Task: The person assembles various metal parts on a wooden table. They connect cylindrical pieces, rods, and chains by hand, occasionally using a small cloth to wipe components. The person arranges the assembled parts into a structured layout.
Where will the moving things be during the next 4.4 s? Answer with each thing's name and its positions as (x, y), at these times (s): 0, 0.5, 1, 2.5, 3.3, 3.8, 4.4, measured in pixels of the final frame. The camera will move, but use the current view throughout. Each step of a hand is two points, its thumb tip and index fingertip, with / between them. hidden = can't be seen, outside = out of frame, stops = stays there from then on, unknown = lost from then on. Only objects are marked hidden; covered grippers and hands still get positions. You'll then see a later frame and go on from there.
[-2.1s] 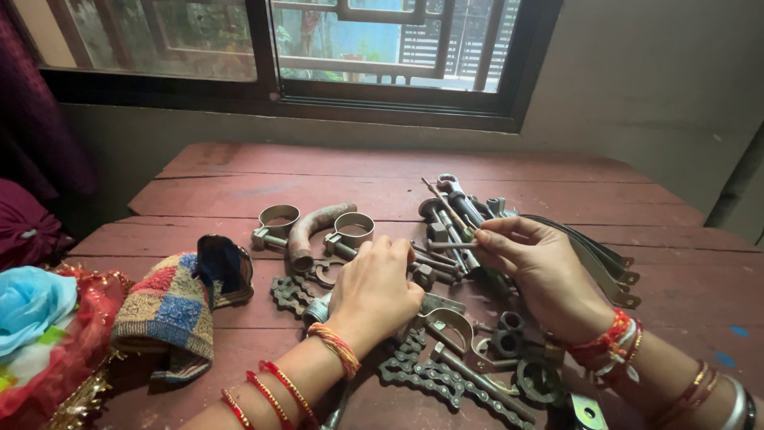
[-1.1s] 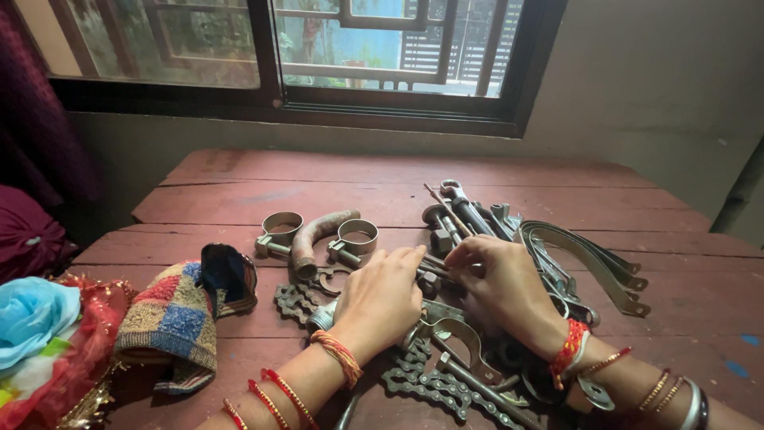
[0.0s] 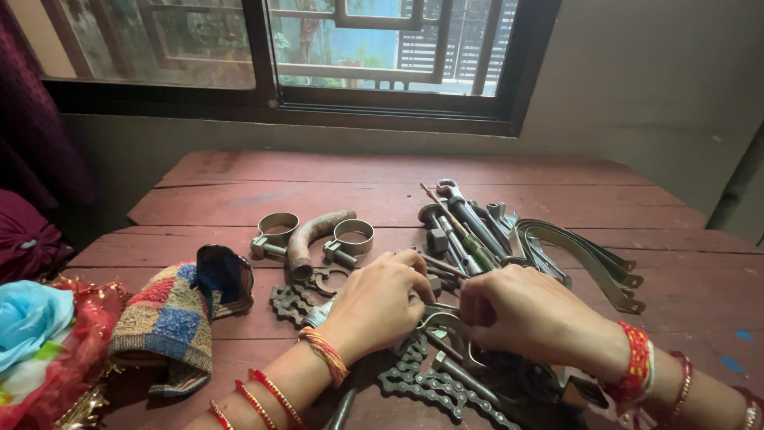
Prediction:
short dark bolt: (445, 306) (463, 260) (429, 249) (439, 263) (439, 263) (439, 263) hidden
curved steel saddle clamp: (451, 325) (451, 325) (451, 325) (451, 325) (451, 325) (451, 325) (437, 320)
left hand: (415, 301)/(428, 305) (418, 295)/(424, 290) (420, 293)/(422, 297) (427, 302)/(427, 289) (425, 300)/(429, 300) (411, 314)/(418, 303) (415, 292)/(402, 302)
right hand: (460, 333)/(475, 323) (481, 245)/(476, 242) (459, 274)/(443, 252) (504, 321)/(522, 307) (478, 318)/(484, 306) (471, 329)/(472, 316) (438, 313)/(425, 312)

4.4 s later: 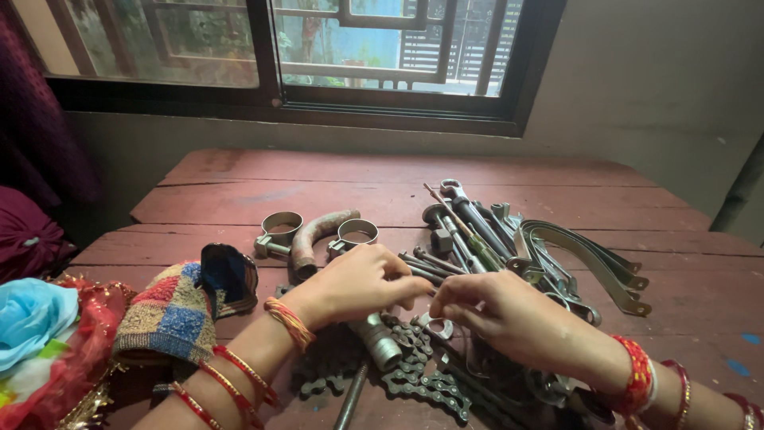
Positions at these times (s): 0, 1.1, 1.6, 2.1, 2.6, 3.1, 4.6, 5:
curved steel saddle clamp: (439, 318) (427, 271) (412, 266) (395, 241) (415, 278) hidden hidden (417, 296)
long thick steel bolt: (481, 388) (481, 388) (481, 388) (481, 388) (481, 388) (481, 388) (441, 321) (424, 266)
left hand: (417, 290)/(405, 300) (408, 256)/(389, 285) (393, 251)/(383, 275) (384, 246)/(377, 273) (398, 269)/(382, 280) (442, 345)/(421, 320) (416, 284)/(417, 270) (395, 240)/(392, 234)
right hand: (440, 311)/(428, 310) (436, 346)/(449, 336) (449, 332)/(455, 332) (445, 256)/(449, 251) (465, 252)/(463, 238) (482, 352)/(487, 326) (487, 379)/(466, 337) (428, 333)/(426, 283)

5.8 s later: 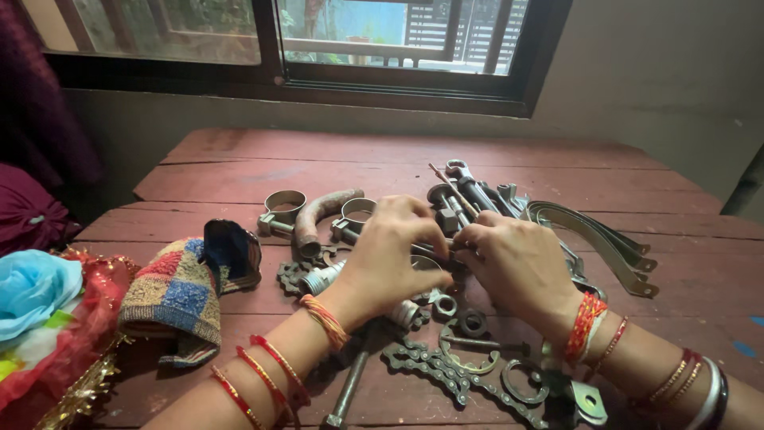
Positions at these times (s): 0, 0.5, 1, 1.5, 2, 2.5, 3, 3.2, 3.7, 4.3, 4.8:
slender rusty bolt: (486, 345) (486, 345) (477, 326) (439, 240) (442, 244) (446, 237) hidden hidden hidden hidden hidden
brass-tinted saddle clamp: (552, 355) (552, 355) (552, 355) (552, 355) (552, 355) (548, 341) (495, 290) (488, 300) (453, 282) (459, 250) (481, 237)
brass-tinted saddle clamp: (579, 401) (579, 401) (579, 401) (579, 401) (579, 401) (579, 401) (504, 310) (471, 272) (447, 259) (439, 232) (384, 202)
flat steel ring: (524, 381) (524, 381) (524, 381) (524, 381) (524, 381) (524, 381) (475, 344) (465, 320) (444, 301) stops
left hand: (447, 278)/(440, 254) (454, 347)/(443, 314) (455, 322)/(450, 306) (420, 240)/(415, 234) (424, 255)/(418, 251) (432, 269)/(425, 266) (452, 261)/(444, 258) (457, 258)/(460, 236) (427, 262)/(438, 250) (432, 234)/(434, 230) (392, 196)/(390, 197)
right hand: (458, 257)/(460, 246) (464, 264)/(468, 243) (465, 250)/(475, 238) (459, 249)/(446, 235) (449, 262)/(450, 240) (548, 349)/(524, 323) (500, 282)/(493, 277) (492, 254)/(469, 238) (447, 254)/(436, 210) (474, 237)/(466, 227) (488, 225)/(474, 215)

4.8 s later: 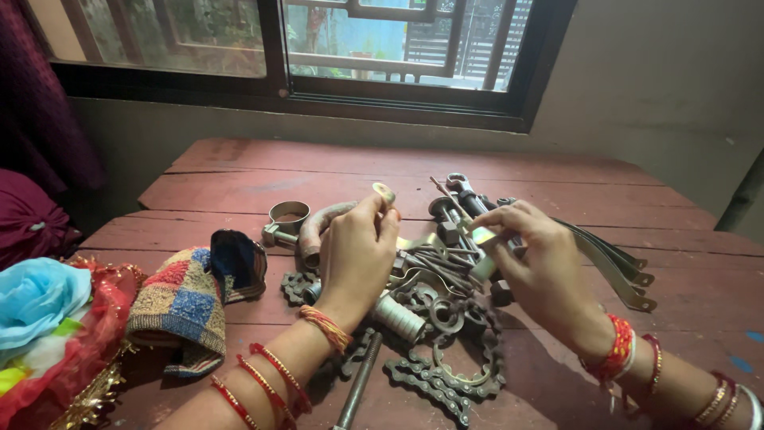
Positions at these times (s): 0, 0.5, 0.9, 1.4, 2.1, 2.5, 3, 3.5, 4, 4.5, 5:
brass-tinted saddle clamp: (483, 251) (475, 258) (452, 283) (481, 265) (540, 228) (533, 230) (526, 236) (529, 238) (526, 237) (530, 238) (535, 238)
brass-tinted saddle clamp: (390, 216) (403, 233) (433, 251) (462, 261) (538, 233) (533, 235) (526, 239) (529, 242) (526, 241) (529, 241) (533, 243)
left hand: (394, 208)/(393, 209) (425, 234)/(415, 236) (447, 248)/(433, 248) (453, 253)/(452, 252) (450, 274)/(445, 264) (448, 286)/(440, 279) (451, 288)/(442, 279) (450, 288)/(441, 280) (426, 238)/(431, 231) (394, 236)/(400, 236) (402, 271)/(399, 256)
right hand: (489, 238)/(475, 228) (475, 253)/(484, 252) (456, 281)/(461, 276) (478, 260)/(482, 261) (542, 216)/(538, 211) (550, 217)/(535, 212) (534, 222)/(523, 217) (532, 230)/(526, 225) (540, 225)/(535, 218) (473, 257)/(467, 243) (429, 327)/(424, 304)

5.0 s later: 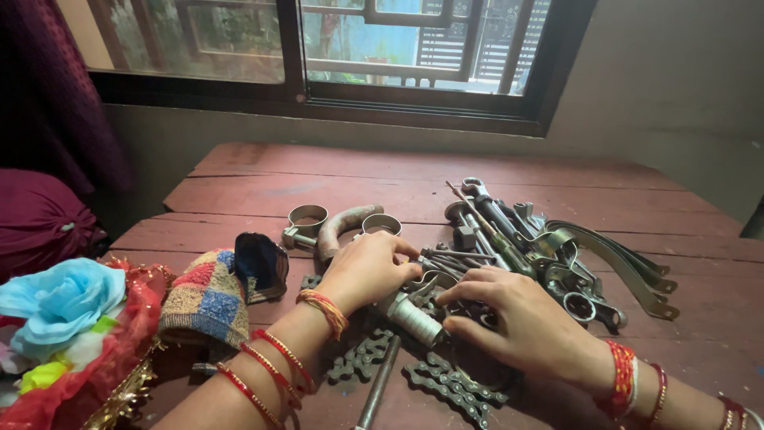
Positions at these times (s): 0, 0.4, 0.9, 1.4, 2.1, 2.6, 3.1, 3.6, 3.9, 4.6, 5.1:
curved steel saddle clamp: (432, 282) (432, 282) (426, 279) (428, 276) (444, 284) (447, 279) (445, 262) (529, 222) (560, 219) (560, 230) (560, 239)
threaded silver pipe fitting: (411, 317) (411, 317) (411, 317) (411, 317) (411, 317) (411, 317) (411, 317) (411, 317) (411, 317) (411, 317) (387, 310)
left hand: (418, 272)/(415, 257) (416, 269)/(403, 263) (416, 254)/(404, 256) (408, 246)/(403, 236) (433, 292)/(420, 276) (431, 290)/(425, 269) (422, 255)/(422, 252) (474, 260)/(461, 240) (461, 277)/(454, 267) (398, 235)/(399, 235) (386, 252)/(378, 247)
right hand: (446, 326)/(441, 304) (449, 317)/(437, 292) (457, 290)/(447, 273) (469, 284)/(465, 282) (486, 351)/(474, 308) (479, 275)/(472, 252) (459, 290)/(459, 263) (545, 220)/(536, 213) (567, 213)/(562, 204) (480, 261)/(477, 246) (384, 341)/(378, 288)

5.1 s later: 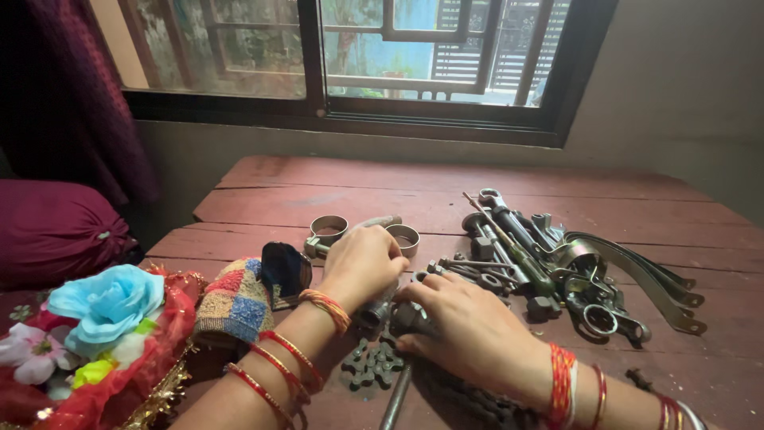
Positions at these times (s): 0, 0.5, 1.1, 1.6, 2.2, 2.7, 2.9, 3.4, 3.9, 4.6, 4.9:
threaded silver pipe fitting: (409, 318) (445, 258) (453, 243) (532, 265) (549, 299) (528, 280) (543, 295) (532, 298) (528, 301) (530, 311) (537, 308)
left hand: (405, 262)/(397, 258) (419, 274)/(413, 259) (428, 294)/(425, 262) (427, 287)/(414, 274) (456, 278)/(443, 269) (475, 292)/(468, 276) (475, 289)/(468, 274) (473, 282)/(469, 266) (474, 283)/(471, 267) (489, 295)/(485, 275) (484, 288)/(474, 275)
right hand: (405, 348)/(399, 298) (441, 274)/(423, 247) (443, 252)/(443, 231) (516, 280)/(510, 260) (542, 316)/(542, 295) (515, 299)/(504, 270) (533, 312)/(518, 286) (524, 307)/(512, 282) (519, 312)/(508, 287) (527, 320)/(507, 296) (500, 307)/(469, 257)

